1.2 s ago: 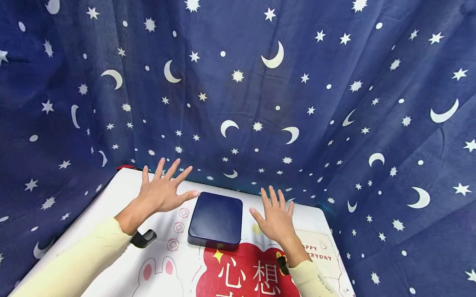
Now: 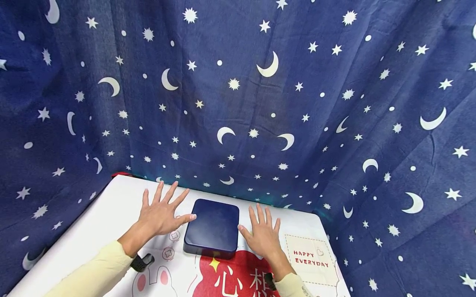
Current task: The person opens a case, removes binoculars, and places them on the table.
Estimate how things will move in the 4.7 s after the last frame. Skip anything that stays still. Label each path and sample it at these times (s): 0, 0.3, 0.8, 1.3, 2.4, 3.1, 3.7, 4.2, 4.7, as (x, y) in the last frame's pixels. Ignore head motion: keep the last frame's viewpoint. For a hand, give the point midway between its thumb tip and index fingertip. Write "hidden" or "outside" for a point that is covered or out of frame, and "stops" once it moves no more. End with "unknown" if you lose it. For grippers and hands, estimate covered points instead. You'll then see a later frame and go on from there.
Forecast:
dark blue square lid: (212, 225) (212, 225) (212, 225) (212, 225) (212, 224) (202, 218) (185, 214) (168, 213) (148, 216)
left hand: (191, 204) (193, 207) (195, 213) (198, 216) (192, 221) (180, 215) (162, 211) (144, 211) (123, 213)
right hand: (247, 218) (246, 220) (240, 223) (236, 224) (236, 228) (228, 220) (212, 218) (196, 216) (178, 220)

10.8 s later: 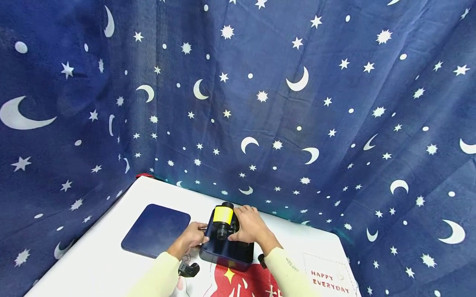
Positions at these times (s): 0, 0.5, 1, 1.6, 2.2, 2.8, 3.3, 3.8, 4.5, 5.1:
yellow and black binoculars: (234, 220) (244, 216) (256, 219) (277, 225) (294, 227) (294, 228) (294, 233) (294, 237) (292, 240) (290, 243)
right hand: (232, 225) (241, 221) (253, 222) (274, 229) (291, 231) (292, 232) (292, 236) (291, 238) (290, 244) (289, 247)

